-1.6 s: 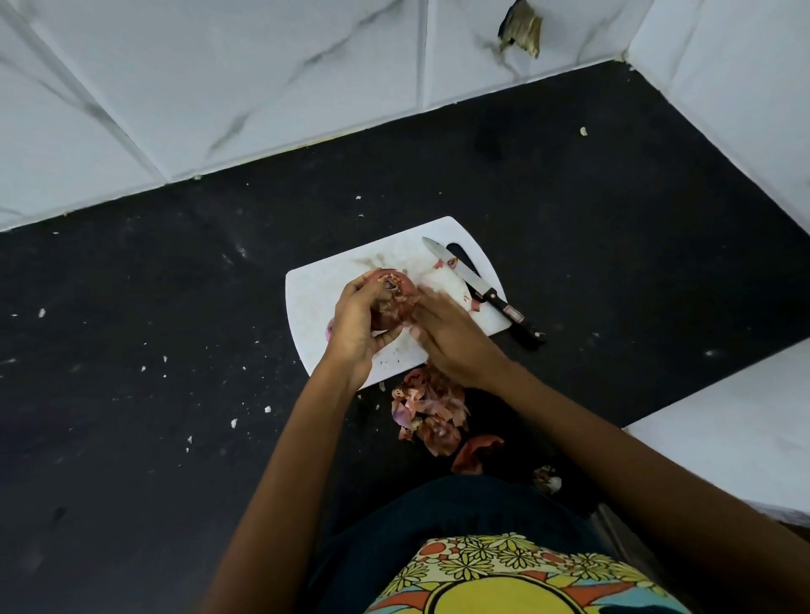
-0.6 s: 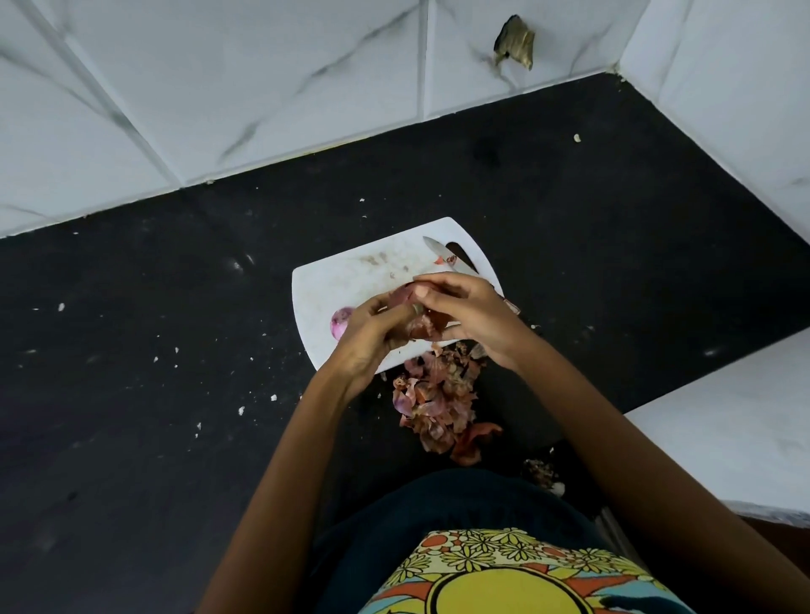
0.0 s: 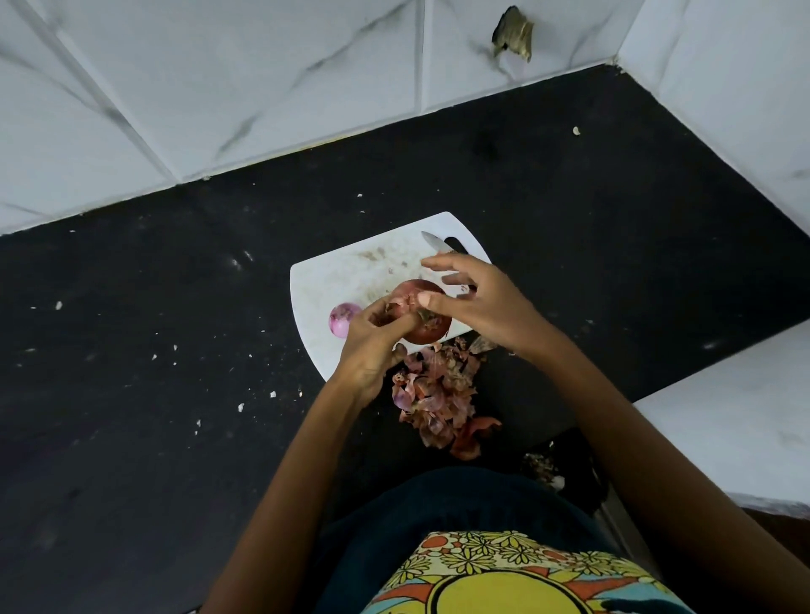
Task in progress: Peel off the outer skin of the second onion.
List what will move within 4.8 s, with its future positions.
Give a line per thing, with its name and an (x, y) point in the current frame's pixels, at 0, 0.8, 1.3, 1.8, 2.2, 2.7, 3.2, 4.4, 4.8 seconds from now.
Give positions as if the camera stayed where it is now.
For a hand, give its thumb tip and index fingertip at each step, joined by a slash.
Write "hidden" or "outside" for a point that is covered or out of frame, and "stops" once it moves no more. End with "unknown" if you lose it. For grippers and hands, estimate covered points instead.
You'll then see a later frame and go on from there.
large red onion: (420, 311) (410, 308) (407, 307) (410, 311) (398, 322) (395, 324) (391, 328) (392, 319) (394, 316)
large piece of onion skin: hidden (462, 292) (463, 361) (477, 354) stops
left hand: (424, 313)/(417, 299) (403, 313)/(405, 303) (403, 311)/(399, 302) (402, 311)/(403, 299) (404, 323)/(399, 294) (399, 325)/(401, 292) (393, 328)/(397, 296) (395, 319)/(398, 289) (394, 320)/(397, 292)
right hand: (419, 294)/(420, 261) (459, 295)/(460, 284) (453, 344)/(460, 335) (450, 278)/(442, 269) (402, 312)/(399, 294) (403, 321)/(407, 304) (402, 325)/(407, 307) (418, 291)/(420, 292) (435, 318)/(428, 319)

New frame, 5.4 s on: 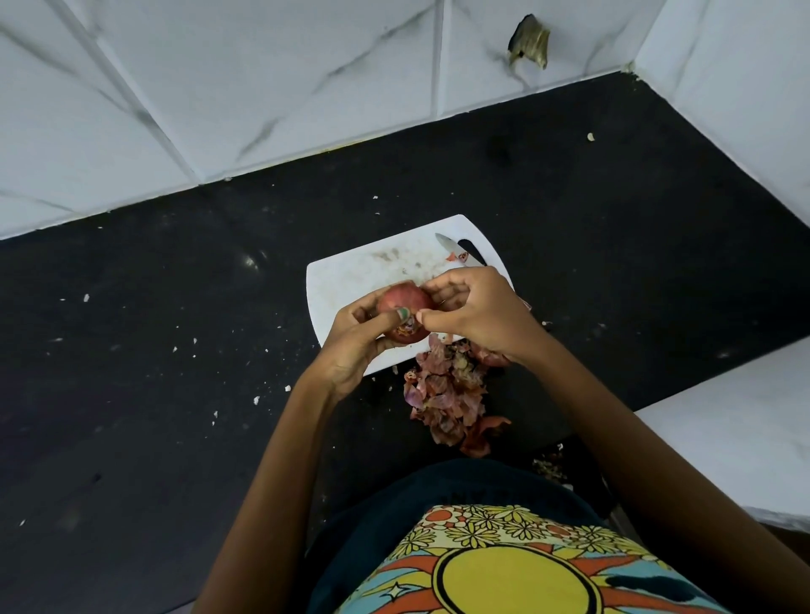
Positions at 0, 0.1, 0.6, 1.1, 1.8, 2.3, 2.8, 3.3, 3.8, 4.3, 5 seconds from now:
large red onion: (405, 313) (405, 312) (402, 305) (397, 306) (408, 313) (404, 307) (402, 282) (398, 262) (391, 240) (391, 236) (394, 246)
left hand: (406, 313)/(408, 292) (406, 314)/(408, 290) (401, 304)/(404, 284) (400, 310)/(401, 286) (412, 315)/(416, 291) (407, 303)/(413, 283) (403, 277)/(408, 259) (388, 255)/(399, 238) (384, 234)/(399, 214) (391, 221)/(396, 204) (395, 241)/(395, 217)
right hand: (417, 317)/(417, 291) (417, 317)/(416, 294) (410, 309)/(422, 286) (413, 302)/(415, 280) (424, 304)/(428, 302) (415, 301)/(414, 284) (422, 252)/(422, 253) (444, 299)/(436, 309) (412, 222)/(405, 220) (435, 228)/(417, 211) (414, 245)/(410, 226)

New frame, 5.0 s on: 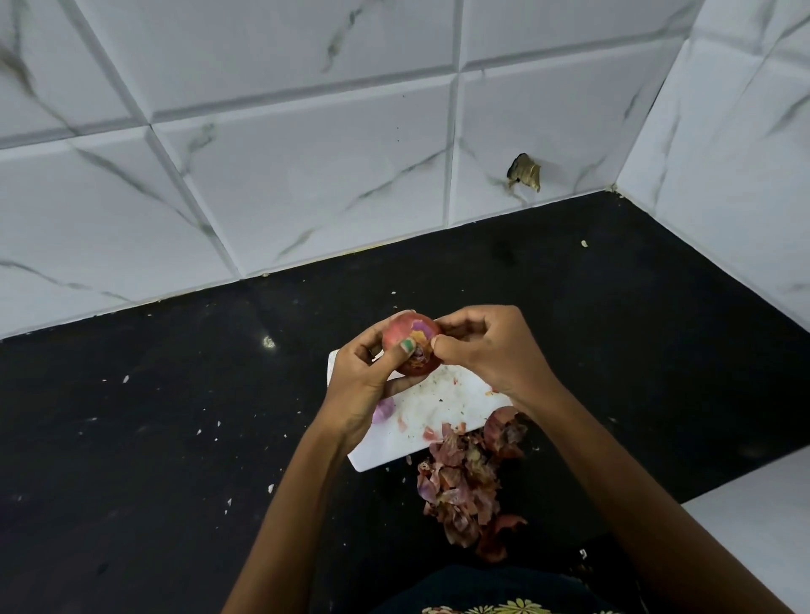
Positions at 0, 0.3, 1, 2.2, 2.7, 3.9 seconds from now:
large red onion: (413, 344) (411, 346) (413, 352) (412, 362) (409, 375) (405, 354)
left hand: (414, 341)/(414, 319) (407, 342)/(408, 320) (408, 348)/(409, 325) (405, 352)/(414, 337) (386, 335)/(427, 338) (385, 318)/(419, 318)
right hand: (430, 344)/(427, 328) (445, 340)/(436, 332) (447, 336)/(441, 336) (454, 348)/(438, 351) (416, 359)/(421, 352) (434, 342)/(431, 336)

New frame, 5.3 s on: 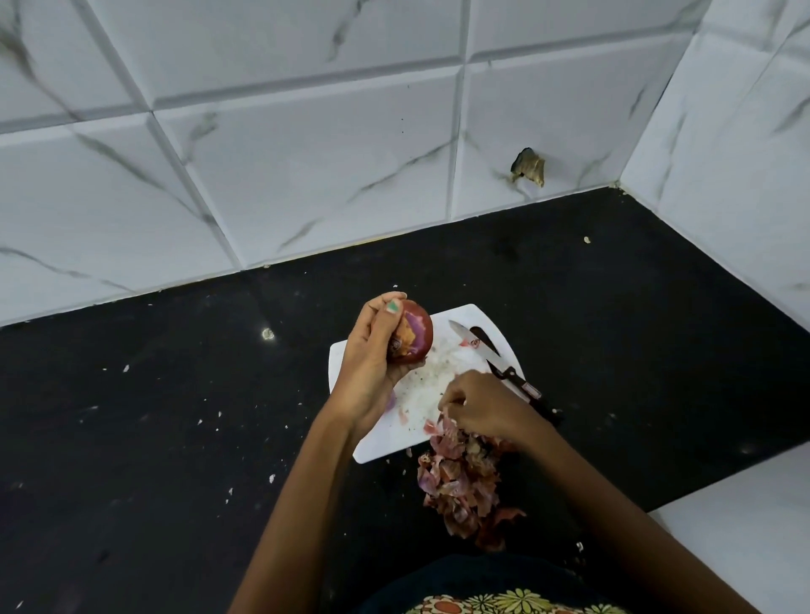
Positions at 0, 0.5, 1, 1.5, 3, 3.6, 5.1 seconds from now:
large red onion: (404, 332) (410, 343) (413, 350) (408, 354) stops
left hand: (395, 303)/(411, 297) (405, 308)/(421, 311) (406, 311)/(424, 315) (405, 315)/(423, 321) (401, 321)/(419, 325) (399, 320)/(420, 326) (403, 320)/(414, 334)
right hand: (449, 404)/(450, 417) (423, 336)/(422, 317) (443, 336)/(433, 327) (428, 353)/(427, 336) (433, 349)/(431, 343) stops

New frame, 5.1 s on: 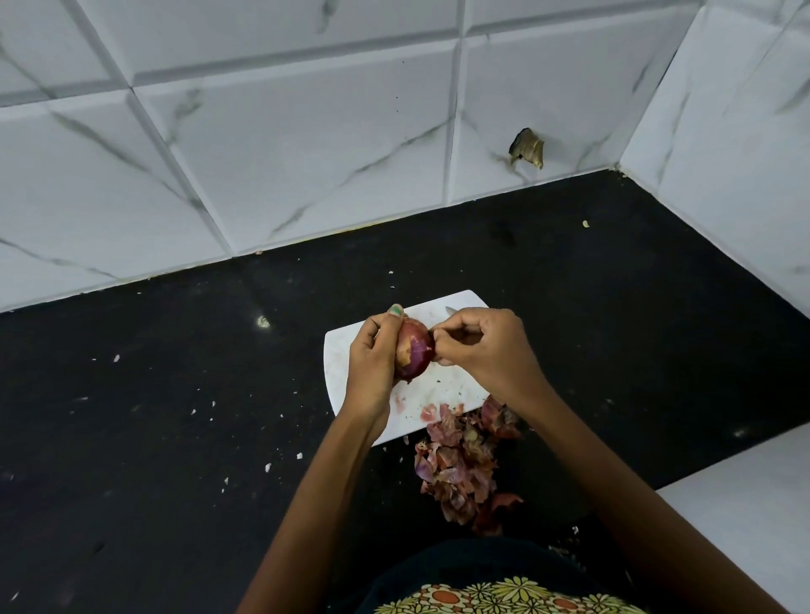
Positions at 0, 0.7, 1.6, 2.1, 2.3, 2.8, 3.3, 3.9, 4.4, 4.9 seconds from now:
large red onion: (406, 348) (406, 346) (411, 371) (410, 372) (408, 369) (409, 368) (408, 371) (408, 368) stops
left hand: (398, 307)/(409, 321) (388, 304)/(411, 319) (370, 312)/(430, 343) (378, 311)/(430, 346) (373, 310)/(427, 348) (369, 306)/(425, 344) (365, 311)/(423, 349) (372, 313)/(419, 339) stops
right hand: (435, 334)/(430, 337) (443, 328)/(441, 333) (429, 356)/(424, 350) (430, 355)/(429, 354) (418, 368)/(422, 357) (426, 350)/(420, 341) (415, 353)/(415, 351) (453, 386)/(435, 377) (420, 348)/(422, 348) (456, 377)/(448, 385)

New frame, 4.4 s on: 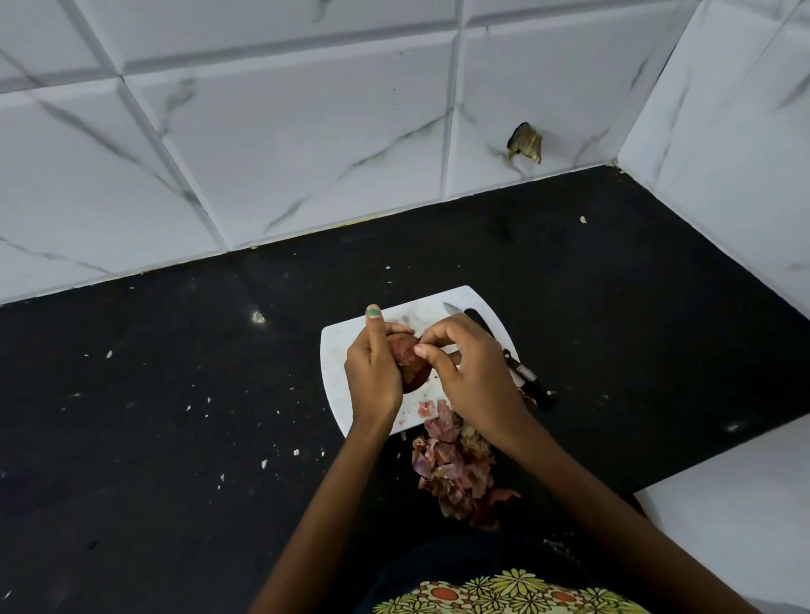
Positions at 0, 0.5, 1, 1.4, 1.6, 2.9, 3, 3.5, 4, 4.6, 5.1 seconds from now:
right hand: (419, 343)/(420, 343) (454, 372)/(446, 380) (418, 360)/(416, 337) (443, 348)/(429, 341) (425, 342)/(423, 335) (424, 367)/(421, 347) (425, 363)/(420, 349) (412, 353)/(411, 341) (439, 347)/(437, 351) (414, 365)/(417, 341) (423, 366)/(418, 347)

